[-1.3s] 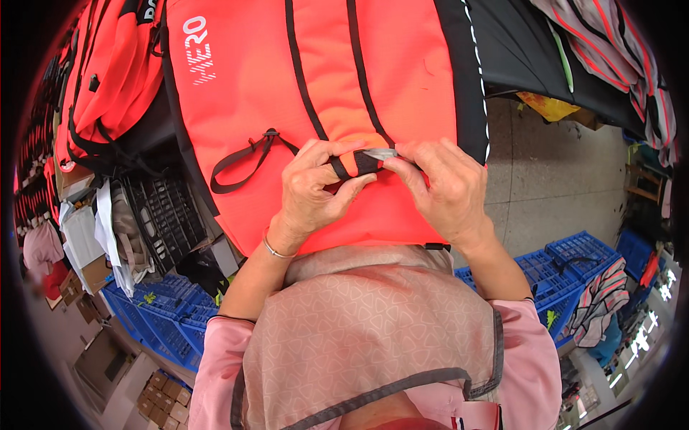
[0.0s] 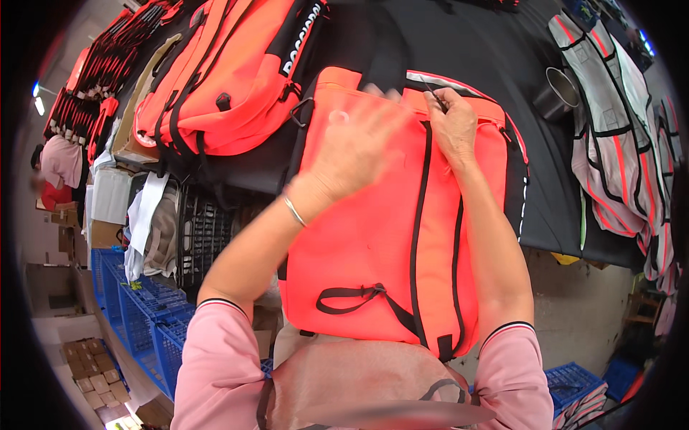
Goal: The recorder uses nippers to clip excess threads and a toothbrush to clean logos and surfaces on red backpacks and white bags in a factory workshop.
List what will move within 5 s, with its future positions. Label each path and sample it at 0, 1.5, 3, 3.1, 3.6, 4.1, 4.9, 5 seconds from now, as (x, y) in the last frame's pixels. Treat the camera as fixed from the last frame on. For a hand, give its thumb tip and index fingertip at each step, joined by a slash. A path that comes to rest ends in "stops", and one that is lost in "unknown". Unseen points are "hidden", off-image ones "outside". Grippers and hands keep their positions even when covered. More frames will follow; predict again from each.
red HERO backpack: (393, 210) (406, 207) (420, 235) (422, 236) (427, 232) (421, 231) (399, 230) (398, 234)
black thread nippers with orange cord: (438, 101) (411, 129) (495, 265) (491, 265) (490, 266) (483, 272) (400, 303) (413, 325)
left hand: (398, 165)/(403, 122) (408, 20)/(410, 32) (439, 242)/(448, 242) (440, 243)/(454, 243) (437, 249)/(463, 248) (429, 262)/(448, 259) (363, 274)/(361, 274) (367, 265)/(355, 274)
right hand: (430, 95)/(435, 102) (404, 116)/(413, 126) (494, 269)/(494, 263) (490, 267)/(491, 263) (487, 266)/(488, 265) (483, 271)/(484, 270) (417, 302)/(402, 290) (419, 325)/(409, 317)

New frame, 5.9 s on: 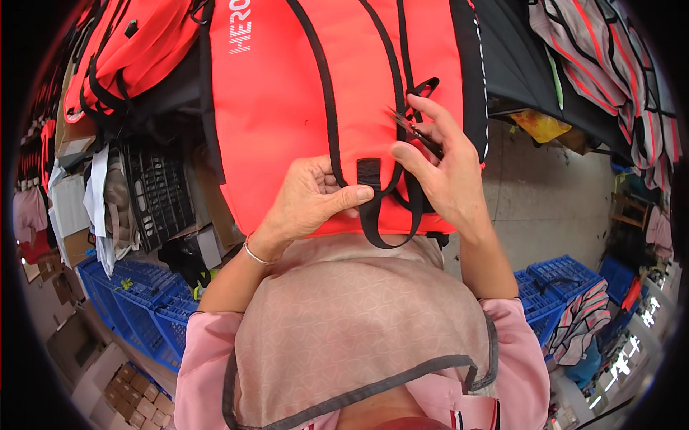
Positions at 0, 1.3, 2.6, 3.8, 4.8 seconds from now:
red HERO backpack: (344, 91) (346, 92) (348, 95) (335, 77) (332, 86)
black thread nippers with orange cord: (418, 133) (413, 154) (405, 156) (425, 35) (397, 12)
left hand: (370, 191)/(371, 177) (379, 177)/(379, 164) (380, 176)/(381, 167) (274, 27)/(278, 38) (239, 90)/(222, 75)
right hand: (401, 138)/(409, 120) (402, 158)/(410, 140) (401, 164)/(421, 155) (415, 35)/(419, 29) (373, 15)/(376, 20)

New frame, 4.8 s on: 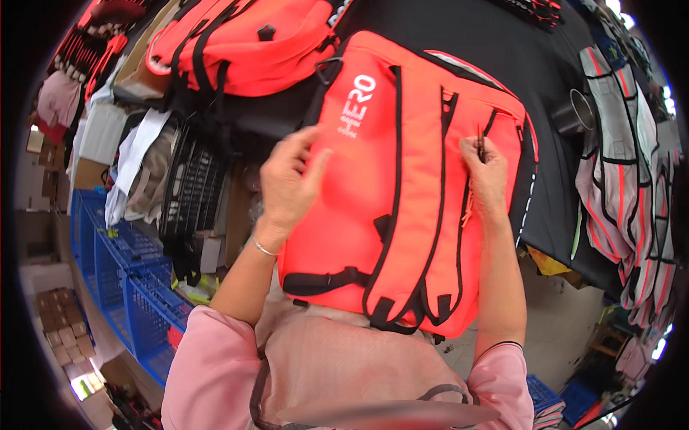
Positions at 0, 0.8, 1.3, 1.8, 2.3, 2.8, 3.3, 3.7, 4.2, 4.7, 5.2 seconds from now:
red HERO backpack: (404, 188) (404, 195) (419, 213) (406, 223) (422, 217) (414, 203) (398, 204) (390, 203) (394, 199) (396, 199) (411, 201)
black thread nippers with orange cord: (481, 147) (363, 97) (472, 145) (489, 128) (491, 154) (452, 127) (428, 119) (415, 112) (369, 140) (367, 146) (359, 137)
left hand: (331, 157)/(320, 133) (326, 248)/(314, 212) (328, 294)/(334, 226) (351, 269)/(333, 244) (334, 261)/(327, 232) (339, 237)/(314, 182) (337, 159)/(349, 154) (325, 162)/(338, 158) (311, 200)/(325, 192) (301, 193)/(321, 189) (309, 191)/(309, 175)
right hand: (462, 141)/(462, 146) (346, 104)/(375, 121) (440, 135)/(436, 139) (473, 114)/(454, 119) (469, 143)/(461, 156) (420, 119)/(433, 139) (395, 113)/(405, 135) (383, 104)/(395, 124) (351, 143)/(373, 125) (356, 148)/(370, 131) (349, 145)/(365, 129)

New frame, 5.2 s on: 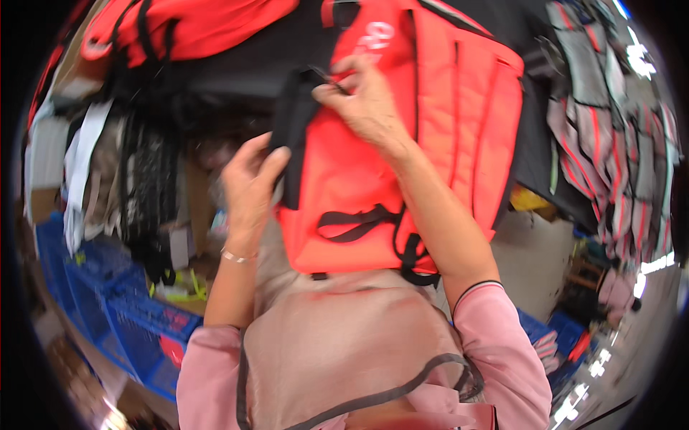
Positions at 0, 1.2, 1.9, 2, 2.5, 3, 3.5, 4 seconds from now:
red HERO backpack: (398, 145) (399, 129) (392, 145) (394, 143) (489, 132) (635, 206) (618, 185) (360, 125)
black thread nippers with orange cord: (334, 83) (511, 138) (506, 124) (512, 123) (591, 210) (637, 320) (655, 286) (496, 116)
left hand: (284, 149)/(279, 132) (326, 83)/(313, 32) (308, 48)/(286, 57) (310, 45)/(297, 52) (387, 14)/(390, 19) unknown
right hand: (324, 92)/(340, 74) (496, 133)/(506, 136) (500, 114)/(502, 118) (504, 117)/(503, 120) (590, 189)/(579, 199) (650, 295)/(645, 291) (666, 266)/(665, 254) (501, 112)/(499, 115)

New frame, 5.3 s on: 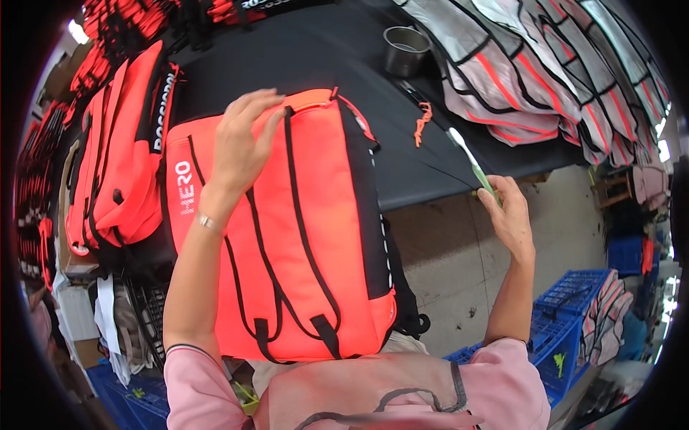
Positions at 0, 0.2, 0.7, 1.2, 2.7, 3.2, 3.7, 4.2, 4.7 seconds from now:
green and white toothbrush: (474, 164) (407, 106) (386, 36) (287, 128) (423, 33) (413, 38) (425, 49) (294, 118) (318, 124)
left hand: (284, 119)/(281, 99) (315, 137)/(296, 100) (326, 195)/(307, 158) (334, 190)/(315, 155) (322, 199)/(307, 165) (324, 197)/(309, 163) stops
right hand: (489, 184)/(487, 176) (434, 137)/(431, 128) (409, 49)/(411, 46) (316, 118)/(318, 115) (444, 33)/(448, 34) (426, 31)/(429, 34) (444, 50)/(446, 51) (324, 111)/(322, 105) (344, 115)/(347, 113)

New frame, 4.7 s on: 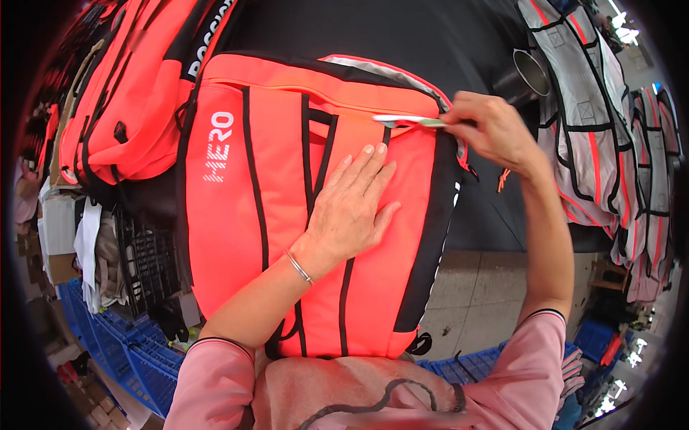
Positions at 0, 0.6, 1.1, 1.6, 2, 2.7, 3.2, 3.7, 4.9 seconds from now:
red HERO backpack: (312, 206) (314, 218) (319, 212) (314, 212) (311, 212) (315, 204) (313, 209) (316, 212) (335, 229)
green and white toothbrush: (415, 120) (439, 132) (336, 88) (309, 105) (324, 107) (267, 99) (330, 103) (330, 103) (529, 200)
left hand: (394, 203)/(393, 163) (325, 125)/(322, 74) (291, 176)/(295, 145) unknown
right hand: (450, 127)/(452, 124) (474, 144)/(477, 140) (391, 101)/(387, 93) (354, 108)/(352, 107) (372, 110)/(366, 106) (307, 100)/(310, 93) (380, 100)/(378, 99) (374, 98)/(374, 98) (413, 223)/(405, 221)

